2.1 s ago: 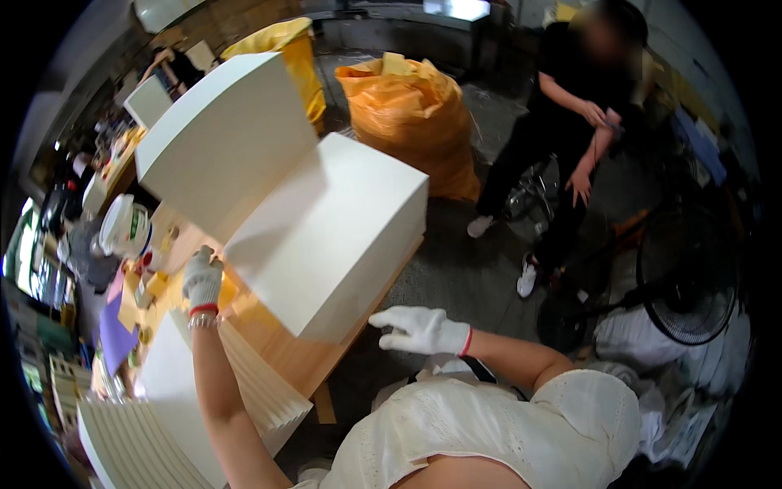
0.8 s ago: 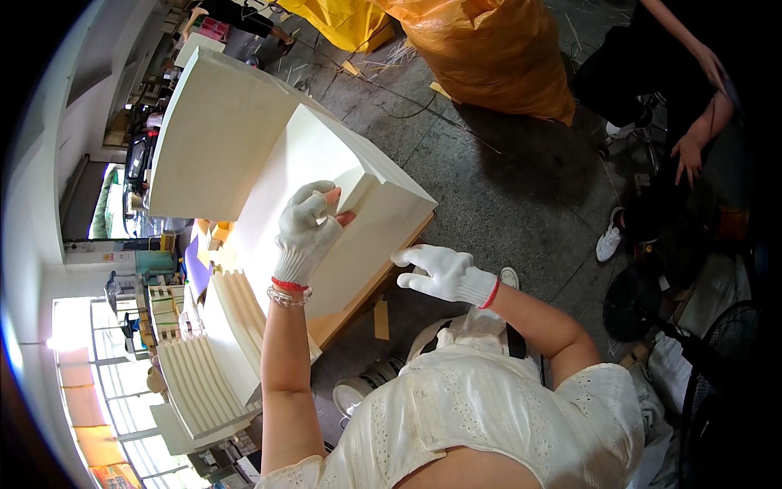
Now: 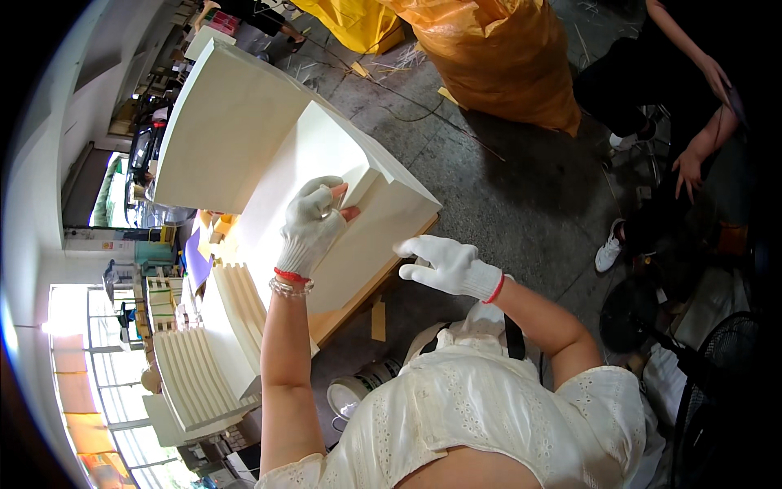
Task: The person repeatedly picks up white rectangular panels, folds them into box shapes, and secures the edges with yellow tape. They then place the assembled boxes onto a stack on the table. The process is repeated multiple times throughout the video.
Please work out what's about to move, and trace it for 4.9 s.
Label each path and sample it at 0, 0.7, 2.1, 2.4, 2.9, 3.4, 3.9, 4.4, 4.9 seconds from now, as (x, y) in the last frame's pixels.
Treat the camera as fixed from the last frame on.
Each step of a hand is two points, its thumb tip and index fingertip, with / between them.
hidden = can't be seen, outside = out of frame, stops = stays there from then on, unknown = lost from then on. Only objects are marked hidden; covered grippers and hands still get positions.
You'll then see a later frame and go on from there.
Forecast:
bundle of white paper sheets: (308, 171) (305, 176) (229, 202) (168, 271) (178, 281) (132, 305) (223, 329) (233, 337) (234, 336)
left hand: (341, 212)/(346, 193) (338, 209)/(335, 185) (206, 215)/(199, 225) (133, 314)/(139, 319) (140, 327)/(139, 325) (119, 372)/(122, 374) (199, 359)/(191, 350) (255, 393)/(248, 384) (253, 394)/(247, 383)
right hand: (406, 272)/(401, 249) (360, 234)/(362, 225) (323, 228)/(313, 206) (291, 295)/(278, 281) (307, 312)/(281, 301) (216, 341)/(193, 303) (233, 333)/(238, 316) (269, 371)/(247, 353) (270, 371)/(248, 355)

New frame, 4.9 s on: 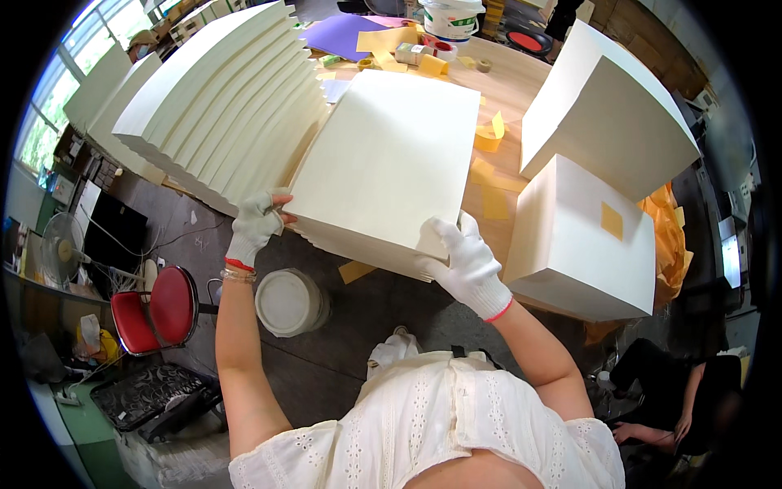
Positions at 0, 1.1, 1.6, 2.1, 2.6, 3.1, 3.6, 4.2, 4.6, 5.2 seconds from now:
bundle of white paper sheets: (389, 156) (436, 151) stops
bundle of white paper sheets: (601, 232) (601, 232) (598, 228) (609, 232) (606, 230) (610, 234) (600, 231) (530, 113) (531, 63) (549, 39)
left hand: (278, 217)/(288, 198) (375, 163)/(387, 140) (623, 293)/(636, 288) (626, 294)/(636, 290) (622, 287)/(631, 287) (623, 290)/(636, 290) (629, 266)/(625, 257) (576, 104)/(560, 75) (554, 6)/outside unknown
right hand: (422, 263)/(435, 221) (469, 320)/(479, 279) (553, 341)/(556, 320) (575, 343)/(578, 321) (576, 343)/(579, 322) (589, 347)/(594, 326) (648, 308)/(644, 295) (526, 276)/(539, 256) (520, 283)/(538, 255) (518, 192)/(561, 154)

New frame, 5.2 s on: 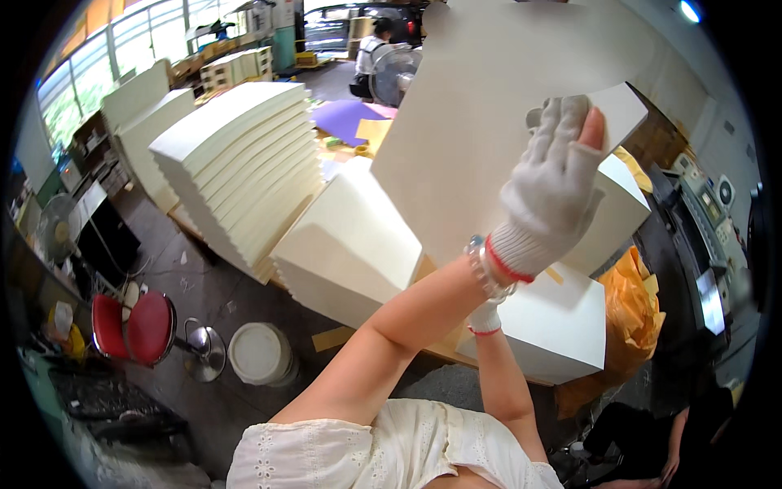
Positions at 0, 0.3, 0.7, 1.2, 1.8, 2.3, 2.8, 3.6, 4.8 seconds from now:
bundle of white paper sheets: (489, 134) (368, 178) (358, 218) (361, 225) (365, 224) (396, 224) stops
bundle of white paper sheets: (550, 306) (550, 306) (550, 306) (550, 306) (550, 306) (550, 306) (555, 299) (562, 303) (491, 196)
left hand: (576, 172)/(591, 111) (368, 147)/(391, 131) (269, 257)/(278, 239) (268, 255)/(277, 246) (261, 258)/(265, 243) (534, 331)/(549, 323) (568, 352)/(582, 347) (570, 352)/(582, 349) (504, 196)/(482, 151)
right hand: (457, 254)/(495, 225) (398, 236)/(405, 220) (381, 300)/(396, 271) (383, 306)/(393, 285) (378, 316)/(383, 289) (480, 389)/(483, 370) (526, 403)/(528, 387) (524, 397)/(525, 381) (471, 339)/(485, 316)

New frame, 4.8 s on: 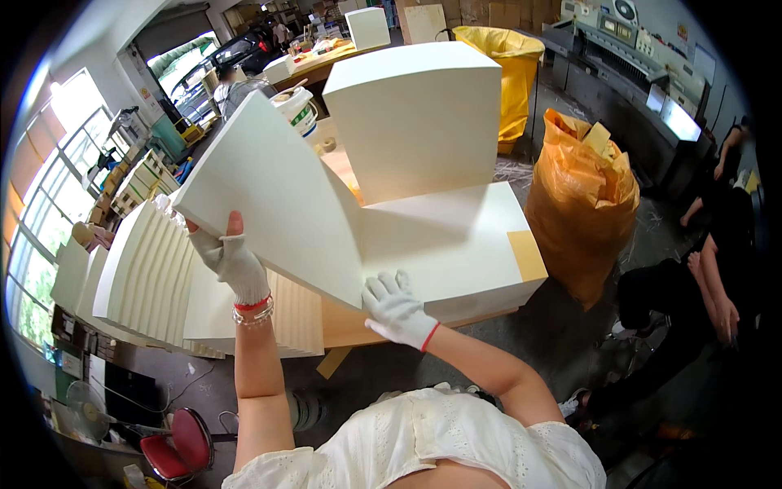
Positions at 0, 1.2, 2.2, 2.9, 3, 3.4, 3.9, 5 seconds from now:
bundle of white paper sheets: (281, 196) (224, 230) (232, 276) (242, 270) (239, 268) (237, 257) stops
bundle of white paper sheets: (446, 242) (446, 242) (446, 242) (446, 242) (446, 242) (446, 242) (456, 234) (455, 227)
left hand: (237, 214)/(199, 197) (203, 210)/(196, 182) (196, 337)/(199, 325) (213, 330)/(216, 315) (210, 335)/(211, 318) (254, 315)/(255, 295) (508, 281)/(511, 262) (498, 274)/(505, 266)
right hand: (373, 321)/(369, 293) (255, 264)/(262, 243) (273, 340)/(265, 308) (270, 319)/(286, 294) (260, 321)/(274, 296) (380, 346)/(377, 338) (499, 329)/(492, 319) (491, 328)/(481, 320)

